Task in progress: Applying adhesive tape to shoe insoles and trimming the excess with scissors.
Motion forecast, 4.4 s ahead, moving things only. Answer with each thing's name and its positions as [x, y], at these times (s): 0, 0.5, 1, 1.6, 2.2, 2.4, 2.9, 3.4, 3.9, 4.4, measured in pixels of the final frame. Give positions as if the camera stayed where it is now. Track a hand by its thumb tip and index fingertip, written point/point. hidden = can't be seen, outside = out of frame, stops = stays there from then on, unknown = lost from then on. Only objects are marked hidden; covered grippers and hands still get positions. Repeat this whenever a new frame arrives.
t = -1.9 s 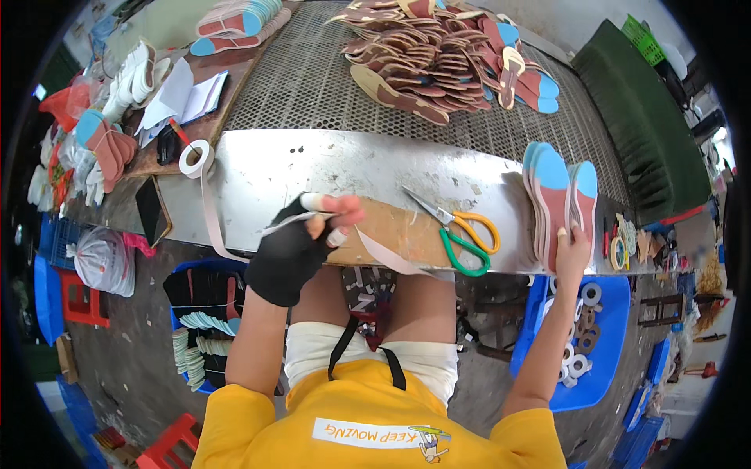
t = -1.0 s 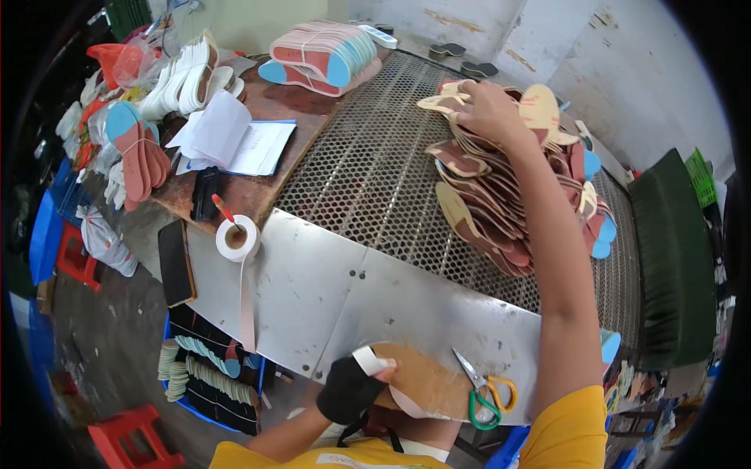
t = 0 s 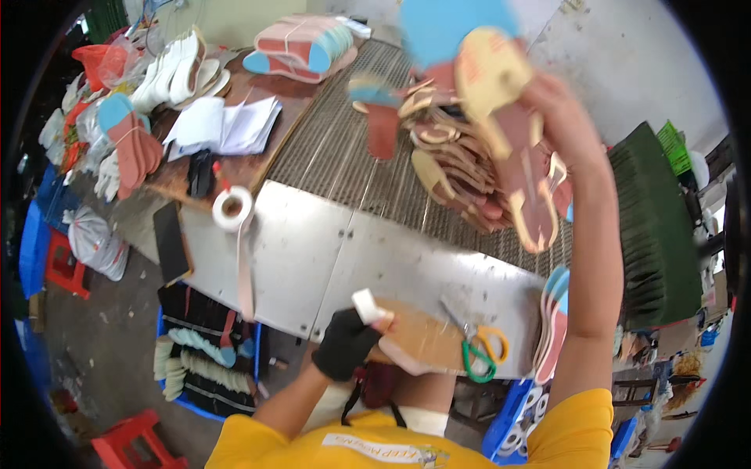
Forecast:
pale pink tape strip: [388, 346] [378, 346] [395, 343] [417, 367] [436, 388] [469, 363] [422, 314] [426, 315] [429, 329] [431, 333]
red and blue insole: [507, 135] [407, 260] [440, 241] [397, 318] [415, 329] [421, 336] [412, 333] [407, 332] [420, 341] [420, 339]
red and blue insole: [444, 47] [355, 236] [402, 250] stops
red and blue insole: [487, 14] [371, 199] [398, 197] stops
yellow and brown insole: [378, 115] [300, 186] stops
left hand: [387, 324]/[390, 324] [349, 301]/[364, 303] [392, 266]/[387, 255] [406, 396]/[409, 410] [385, 296]/[392, 275] [392, 320]/[392, 301] [389, 323]/[391, 305] [394, 323]/[392, 306] [387, 325]/[408, 317] [408, 326]/[417, 310]
right hand: [518, 84]/[503, 78] [422, 298]/[436, 252] [458, 259]/[463, 241] [430, 368]/[423, 355] [454, 378]/[448, 372] [466, 368]/[463, 360] [426, 323]/[425, 317] [419, 320]/[418, 311] [442, 329]/[441, 325] [446, 346]/[449, 341]

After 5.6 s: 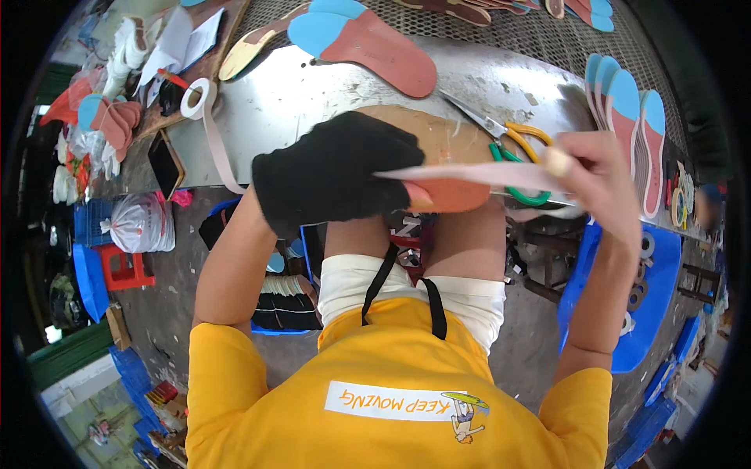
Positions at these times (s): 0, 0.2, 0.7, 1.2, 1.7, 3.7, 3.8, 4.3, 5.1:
pale pink tape strip: [493, 175] [481, 140] [459, 139] [451, 126] [444, 171] [469, 185] [466, 179] [474, 206] [488, 272]
red and blue insole: [428, 191] [380, 186] [411, 167] [414, 152] [350, 140] [388, 154] [395, 147] [450, 165] [461, 227]
left hand: [405, 195]/[406, 168] [388, 195]/[392, 172] [410, 127]/[423, 123] [394, 85]/[414, 100] [384, 143]/[404, 130] [428, 170]/[425, 150] [441, 174]/[433, 149] [440, 142]/[443, 152] [452, 181]/[511, 154]
right hand: [546, 156]/[547, 172] [549, 181]/[543, 194] [459, 196]/[473, 189] [449, 176]/[458, 173] [470, 168]/[469, 172] [488, 183]/[504, 183] [467, 203]/[482, 207] [466, 180]/[487, 191] [544, 115]/[486, 131]

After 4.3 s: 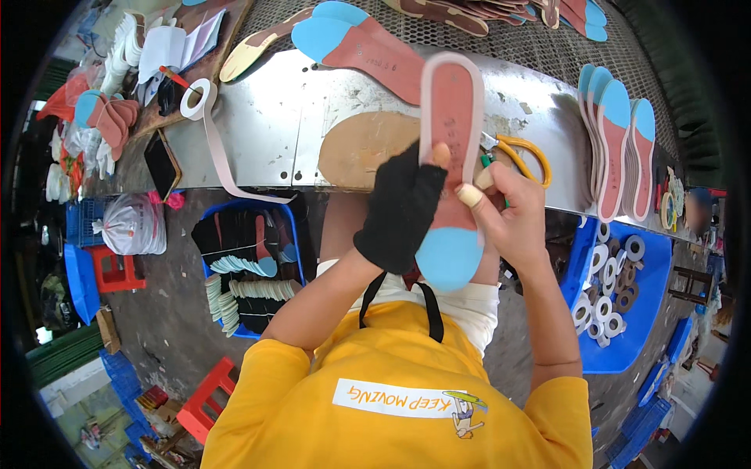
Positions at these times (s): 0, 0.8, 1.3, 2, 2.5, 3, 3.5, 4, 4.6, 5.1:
pale pink tape strip: [472, 209] [487, 269] hidden hidden hidden [461, 210] [458, 220] [450, 220] [333, 258] [368, 139]
red and blue insole: [451, 170] [457, 224] [445, 182] [459, 169] [440, 180] [607, 141] [599, 116] [624, 110] [615, 135] [615, 135]
red and blue insole: [366, 54] [366, 54] [366, 54] [366, 54] [366, 54] [366, 54] [366, 54] [366, 54] [366, 54] [353, 71]
stack of taped insoles: [604, 141] [604, 141] [604, 141] [604, 141] [604, 141] [599, 140] [599, 122] [626, 114] [608, 140] [608, 140]
left hand: [441, 148]/[443, 158] [456, 183]/[507, 160] [441, 198]/[436, 149] [433, 227]/[434, 192] [415, 214]/[428, 190] [399, 193]/[415, 171] [410, 201]/[421, 199] [402, 196]/[411, 197] [291, 217]/[289, 203] [351, 137]/[365, 142]
right hand: [464, 185]/[484, 195] [539, 124]/[486, 139] [463, 186]/[462, 193] [465, 131]/[498, 74] [511, 130]/[498, 96] [613, 154]/[627, 150] [589, 141]/[621, 133] [601, 141]/[619, 135] [480, 111]/[484, 94] [407, 114]/[417, 69]

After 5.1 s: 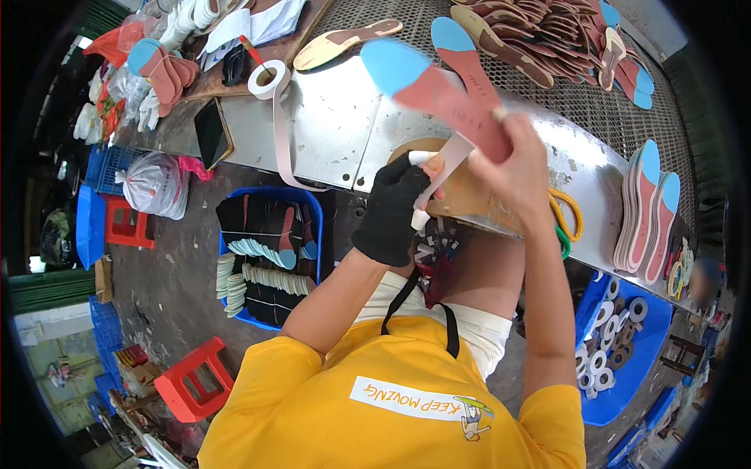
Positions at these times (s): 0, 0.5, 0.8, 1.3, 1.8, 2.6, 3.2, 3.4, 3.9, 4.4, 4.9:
pale pink tape strip: [444, 166] [506, 197] [528, 220] [504, 208] [498, 225] [473, 219] [476, 177] [479, 183] [510, 219] [499, 239] [526, 197]
red and blue insole: [440, 98] [433, 150] [433, 150] [466, 166] [453, 177] [449, 179] [463, 187] [468, 192] [485, 210] [486, 236] [464, 234]
left hand: [429, 161]/[439, 168] [486, 201]/[492, 200] [471, 216]/[477, 195] [442, 158]/[441, 123] [436, 168]/[424, 146] [432, 167]/[438, 149] [437, 170]/[464, 158] [457, 173]/[467, 152] [487, 199]/[489, 183] [472, 241]/[484, 217] [476, 222]/[476, 205]
right hand: [477, 151]/[495, 112] [534, 181]/[525, 164] [573, 195]/[561, 188] [510, 216]/[508, 206] [486, 166]/[482, 158] [465, 163]/[461, 150] [492, 195]/[501, 192] [499, 204]/[504, 198] [524, 236]/[528, 227] [525, 237]/[529, 232] [539, 262]/[535, 255]

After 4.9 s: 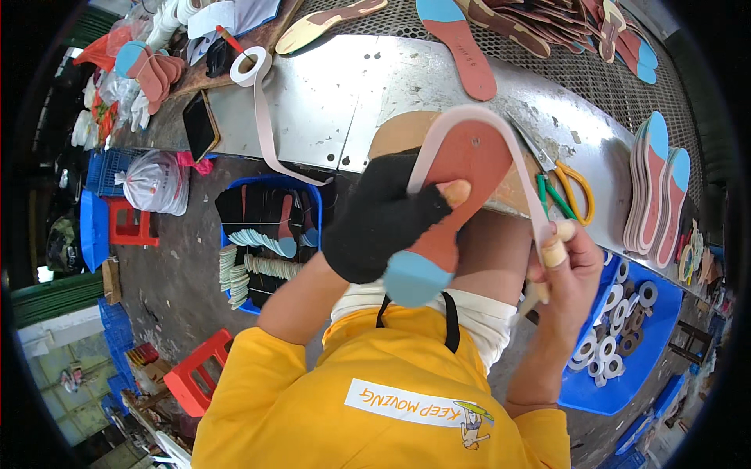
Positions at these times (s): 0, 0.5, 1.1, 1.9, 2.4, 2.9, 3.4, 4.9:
pale pink tape strip: [522, 164] [497, 162] [496, 200] [463, 224] [455, 205] hidden hidden hidden
red and blue insole: [449, 205] [495, 195] [475, 175] [412, 239] [393, 236] [403, 210] [479, 185] [494, 178]
green and yellow scissors: [553, 176] [553, 176] [553, 176] [548, 175] [490, 295] [545, 235] [539, 165] [539, 165]
left hand: [462, 191]/[465, 175] [480, 155]/[480, 133] [491, 184]/[500, 161] [410, 198]/[429, 192] [394, 195]/[412, 186] [434, 197]/[431, 181] [491, 212]/[486, 176] [486, 188]/[482, 133]
right hand: [541, 238]/[536, 230] [497, 210]/[513, 197] [510, 183]/[508, 184] [563, 202]/[574, 178] [462, 329]/[497, 294] [526, 256]/[552, 252] [498, 230]/[512, 238] [517, 173]/[511, 181]

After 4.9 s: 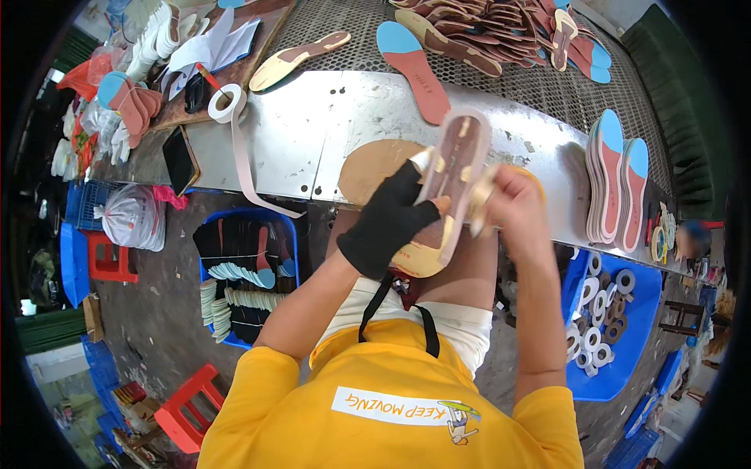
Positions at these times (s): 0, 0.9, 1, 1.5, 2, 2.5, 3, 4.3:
red and blue insole: [444, 193] [470, 194] [472, 190] [452, 219] [619, 178] [605, 177] stops
white tape roll: [227, 103] [227, 103] [227, 103] [227, 103] [227, 103] [205, 108] [183, 117] [204, 109]
left hand: [446, 204]/[440, 155] [442, 240]/[441, 223] [439, 243]/[438, 227] [384, 173]/[455, 205] [338, 172]/[317, 155] [329, 252]/[312, 226] [302, 163]/[324, 163] [356, 181]/[377, 178]
right hand: [472, 187]/[468, 195] [466, 158]/[498, 114] [458, 170]/[494, 113] [490, 197]/[483, 178] [620, 192]/[621, 181] [380, 179]/[373, 168] [502, 284]/[493, 288] [512, 287]/[510, 283]

